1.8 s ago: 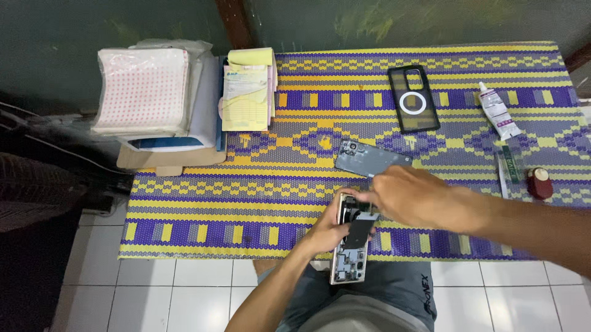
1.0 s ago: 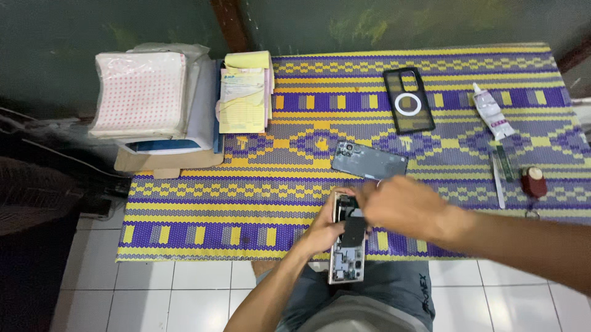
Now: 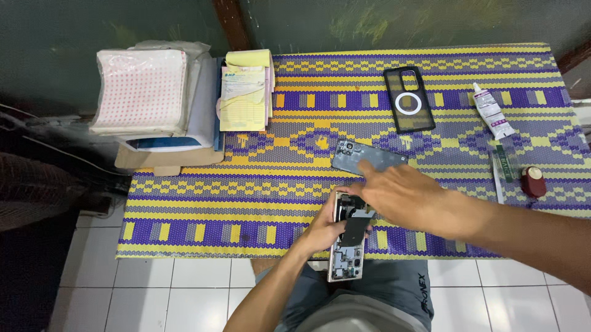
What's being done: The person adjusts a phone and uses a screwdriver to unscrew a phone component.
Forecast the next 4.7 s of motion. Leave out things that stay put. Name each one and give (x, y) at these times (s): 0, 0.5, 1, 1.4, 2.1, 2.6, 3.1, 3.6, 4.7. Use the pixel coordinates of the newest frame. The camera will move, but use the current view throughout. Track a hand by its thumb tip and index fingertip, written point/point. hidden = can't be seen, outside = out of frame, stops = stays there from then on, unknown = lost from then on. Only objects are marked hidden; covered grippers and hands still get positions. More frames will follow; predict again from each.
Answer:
small black screwdriver: (353, 190) (353, 189) hidden hidden hidden hidden (382, 180) (400, 205) (384, 198)
left hand: (361, 237)/(363, 202) (360, 238)/(364, 201) (362, 237)/(363, 194) (362, 235)/(361, 197) (362, 234)/(361, 196) (365, 230)/(362, 188) (358, 224)/(363, 188) (357, 223)/(363, 188) (364, 228)/(372, 200)
right hand: (373, 190)/(359, 190) (377, 195)/(372, 202) (379, 206)/(355, 199) (367, 207)/(339, 192) (363, 200)/(344, 194) (392, 157)/(385, 159) (404, 204)/(381, 179) (400, 213)/(390, 202) (397, 208)/(391, 213)

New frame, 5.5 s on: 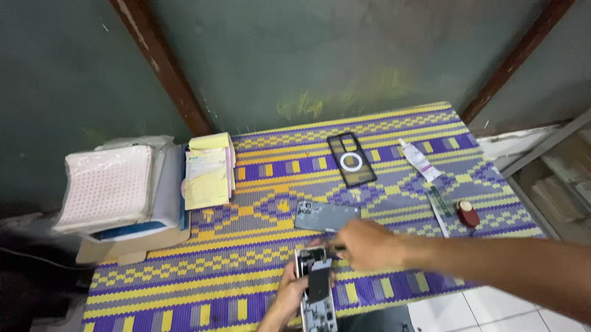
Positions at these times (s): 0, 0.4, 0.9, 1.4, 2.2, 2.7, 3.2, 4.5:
small black screwdriver: (338, 247) (333, 251) (336, 252) (332, 245) (333, 247) (328, 245) (326, 249) (355, 207)
left hand: (320, 277)/(319, 245) (323, 279)/(321, 247) (322, 285)/(320, 249) (321, 288)/(321, 258) (327, 291)/(322, 250) (324, 293)/(322, 254) (327, 288)/(323, 259) (322, 291)/(319, 253)
right hand: (349, 263)/(340, 263) (346, 261)/(352, 257) (347, 260)/(356, 261) (346, 251)/(349, 258) (342, 252)/(333, 249) (346, 255)/(341, 254) (335, 260)/(321, 254) (356, 216)/(352, 212)

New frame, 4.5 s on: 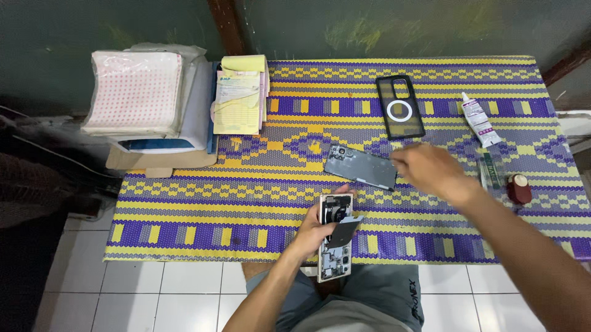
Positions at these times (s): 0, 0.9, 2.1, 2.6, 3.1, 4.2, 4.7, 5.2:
opened smartphone with exposed internals: (335, 237) (329, 232) (330, 234) (333, 237) (335, 239) (333, 235) (332, 234) (341, 226)
small black screwdriver: (397, 160) (385, 213) (374, 209) (365, 206) (373, 209) (361, 200) (357, 199) (368, 199)
left hand: (350, 237)/(351, 200) (335, 227)/(342, 186) (342, 231)/(347, 188) (347, 237)/(350, 196) (349, 239)/(352, 196) (349, 234)/(347, 193) (336, 232)/(344, 186) (350, 225)/(357, 180)
right hand: (397, 169)/(392, 165) (385, 225)/(374, 206) (385, 223)/(369, 214) (385, 217)/(360, 212) (374, 220)/(370, 223) (377, 209)/(362, 212) (364, 209)/(352, 202) (380, 206)/(368, 205)

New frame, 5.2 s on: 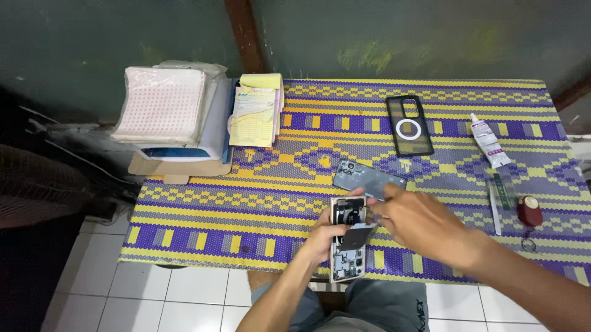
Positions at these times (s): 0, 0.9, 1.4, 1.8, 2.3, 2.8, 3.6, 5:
opened smartphone with exposed internals: (348, 239) (348, 234) (348, 235) (349, 235) (347, 235) (342, 230) (344, 234) (354, 250)
small black screwdriver: (375, 213) (376, 202) (376, 203) (374, 203) (398, 207) (406, 173) (374, 209) (372, 210)
left hand: (356, 238)/(364, 194) (351, 238)/(359, 193) (354, 241)/(363, 199) (359, 240)/(367, 198) (354, 237)/(360, 199) (346, 223)/(348, 184) (350, 223)/(356, 190) (357, 243)/(365, 213)
right hand: (386, 219)/(375, 219) (389, 210)/(379, 206) (391, 217)/(365, 201) (374, 218)/(359, 199) (382, 211)/(364, 193) (403, 187)/(395, 187) (370, 220)/(359, 204) (372, 226)/(370, 227)

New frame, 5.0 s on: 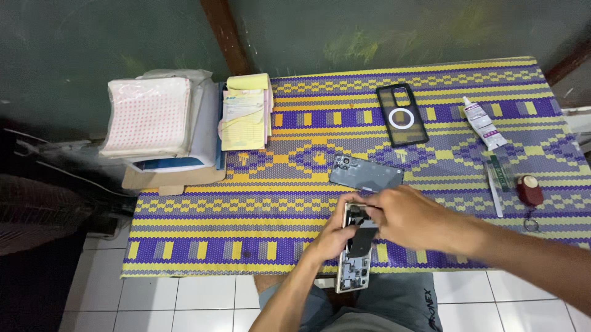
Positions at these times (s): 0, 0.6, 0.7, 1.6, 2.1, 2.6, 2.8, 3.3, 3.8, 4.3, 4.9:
left hand: (358, 239)/(364, 209) (356, 239)/(363, 216) (357, 237)/(364, 215) (357, 241)/(364, 218) (354, 235)/(352, 221) stops
right hand: (371, 223)/(369, 224) (381, 219)/(382, 223) (376, 222)/(381, 220) (389, 224)/(385, 232) (389, 225)/(382, 233) (383, 215)/(383, 214) (389, 217)/(382, 219) (402, 222)/(395, 229) (379, 215)/(374, 210) (381, 221)/(392, 224) (380, 220)/(386, 215)

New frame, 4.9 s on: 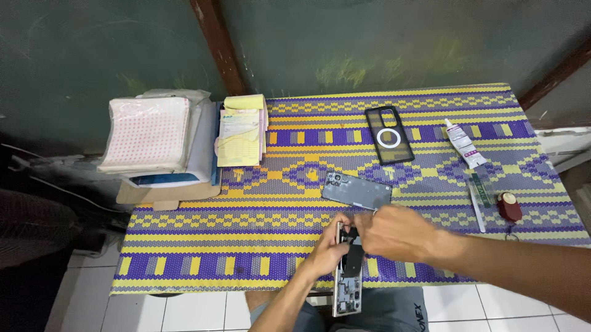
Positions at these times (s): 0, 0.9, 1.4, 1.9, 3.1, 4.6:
small black screwdriver: (356, 228) (358, 226) (360, 225) (370, 224) (355, 223) (367, 227)
left hand: (348, 252)/(345, 237) (353, 263)/(360, 241) (346, 252)/(350, 234) (351, 257)/(355, 236) (346, 251)/(351, 234) (344, 253)/(356, 229)
right hand: (369, 235)/(375, 230) (357, 224)/(366, 238) (360, 238)/(362, 241) (365, 232)/(358, 234) (368, 227)/(361, 227) (355, 239)/(342, 230)

